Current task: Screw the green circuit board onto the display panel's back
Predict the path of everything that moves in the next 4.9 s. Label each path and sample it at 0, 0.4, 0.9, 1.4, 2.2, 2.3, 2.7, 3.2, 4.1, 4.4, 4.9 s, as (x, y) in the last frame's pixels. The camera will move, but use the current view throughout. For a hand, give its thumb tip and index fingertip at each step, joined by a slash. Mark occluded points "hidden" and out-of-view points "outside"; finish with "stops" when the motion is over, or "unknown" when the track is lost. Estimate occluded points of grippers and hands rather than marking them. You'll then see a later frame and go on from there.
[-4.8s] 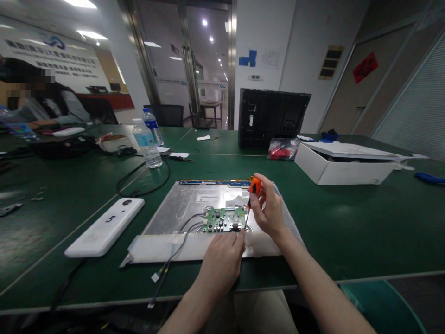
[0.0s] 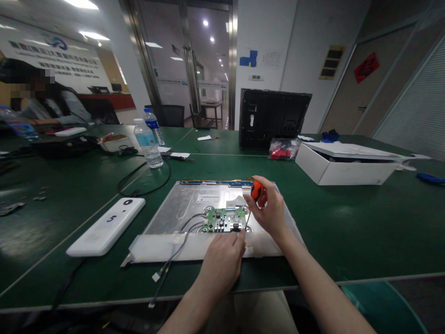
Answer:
right hand: (247, 195)/(252, 181) (254, 193)/(254, 179) (256, 194)/(253, 178) (252, 196)/(251, 179) (253, 196)/(251, 178) (250, 196)/(251, 179) (253, 196)/(250, 177) (253, 195)/(250, 178) (248, 196)/(252, 182) (254, 196)/(252, 180) (252, 196)/(251, 181)

